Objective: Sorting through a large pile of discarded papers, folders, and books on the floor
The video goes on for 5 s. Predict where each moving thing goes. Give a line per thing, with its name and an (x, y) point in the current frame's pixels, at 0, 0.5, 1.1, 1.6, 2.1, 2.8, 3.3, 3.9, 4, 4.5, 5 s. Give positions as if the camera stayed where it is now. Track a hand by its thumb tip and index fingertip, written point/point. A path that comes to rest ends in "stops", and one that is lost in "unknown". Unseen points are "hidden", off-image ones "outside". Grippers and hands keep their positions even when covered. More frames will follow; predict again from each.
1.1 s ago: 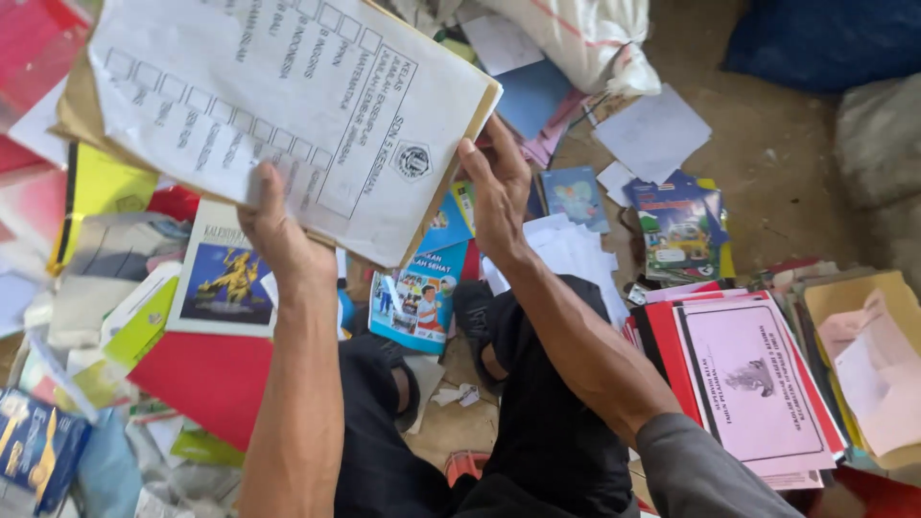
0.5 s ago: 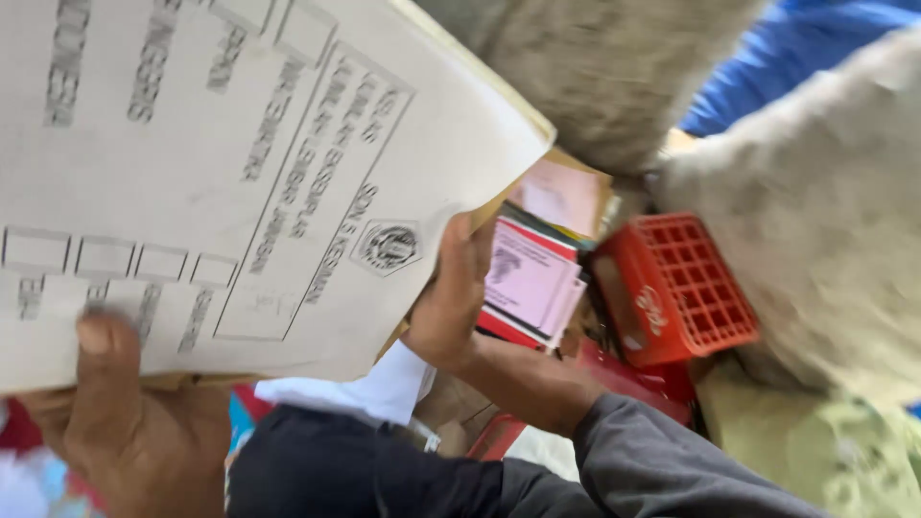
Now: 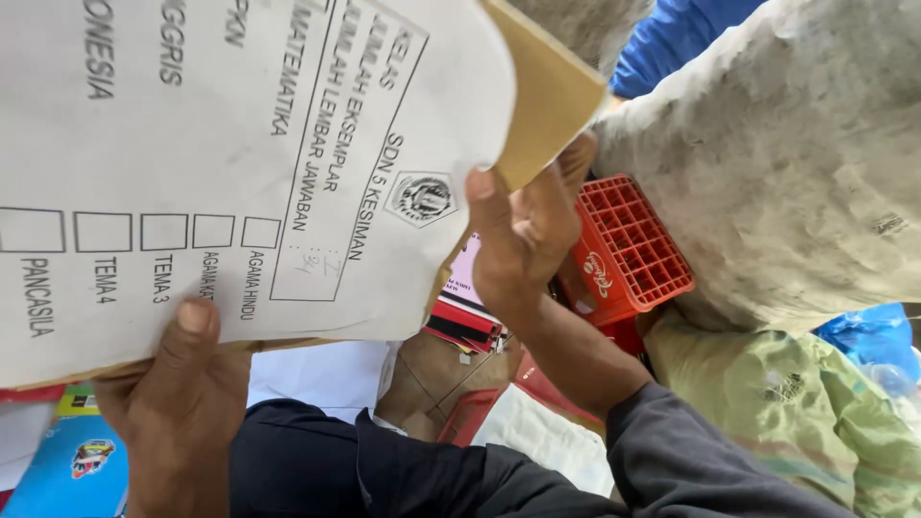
brown envelope with white checklist label: (230, 151) (168, 166) (19, 158) (31, 147) (23, 170) (46, 185) (54, 190) outside outside outside outside
stack of white paper sheets: hidden hidden (389, 89) (382, 128) (329, 165) (318, 162) (303, 176) (281, 216) (276, 225) (248, 275) (307, 193)
left hand: (200, 315)/(113, 247) (194, 281)/(197, 262) (57, 299)/(17, 251) (72, 292)/(44, 244) (65, 296)/(45, 254) (67, 304)/(39, 269) (70, 304)/(46, 270) (60, 314)/(22, 278) (52, 313)/(21, 278) (44, 316)/(19, 283) (55, 310)/(19, 275)
right hand: (478, 178)/(477, 184) (462, 184)/(450, 178) (306, 225)/(370, 98) (395, 184)/(368, 144) (302, 262)/(289, 183) (282, 297)/(272, 161) (254, 280)/(271, 158) (258, 320)/(288, 245) (254, 315)/(273, 267) (225, 326)/(250, 255) (276, 267)/(233, 243)

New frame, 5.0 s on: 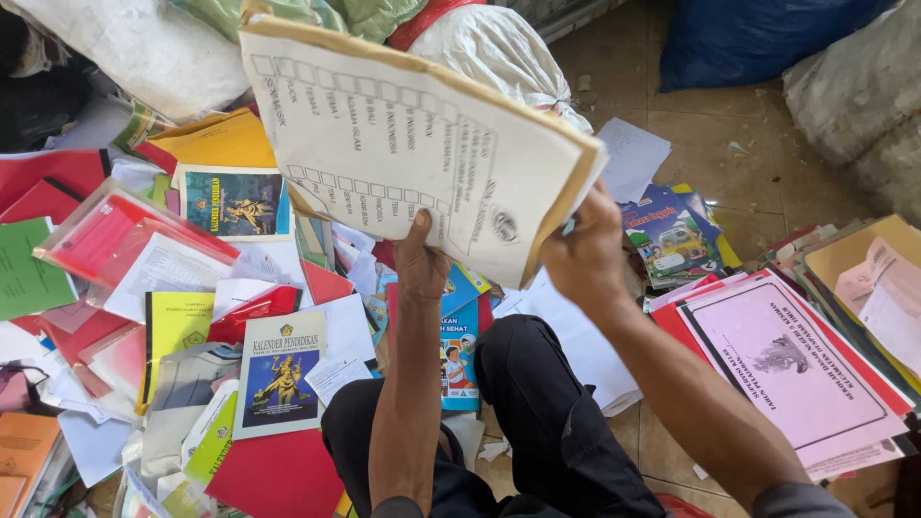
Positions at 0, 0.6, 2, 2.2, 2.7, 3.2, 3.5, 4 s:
brown envelope with white checklist label: (417, 148) (495, 192) (391, 243) (457, 226) (917, 243) (911, 285) hidden hidden
stack of white paper sheets: (590, 180) (660, 168) (568, 311) stops
left hand: (418, 217)/(411, 192) (349, 216)/(363, 226) (334, 261)/(336, 277) (385, 242)/(388, 264) (364, 269)/(365, 263) (263, 318)/(265, 316) (304, 285)/(300, 281) (334, 375)/(329, 368)
right hand: (549, 226)/(533, 198) (616, 214)/(608, 220) (509, 322)/(493, 327) (513, 275)/(495, 276) (912, 276)/(904, 276) (898, 319)/(896, 319) (794, 240)/(794, 235) (473, 298)/(466, 291)

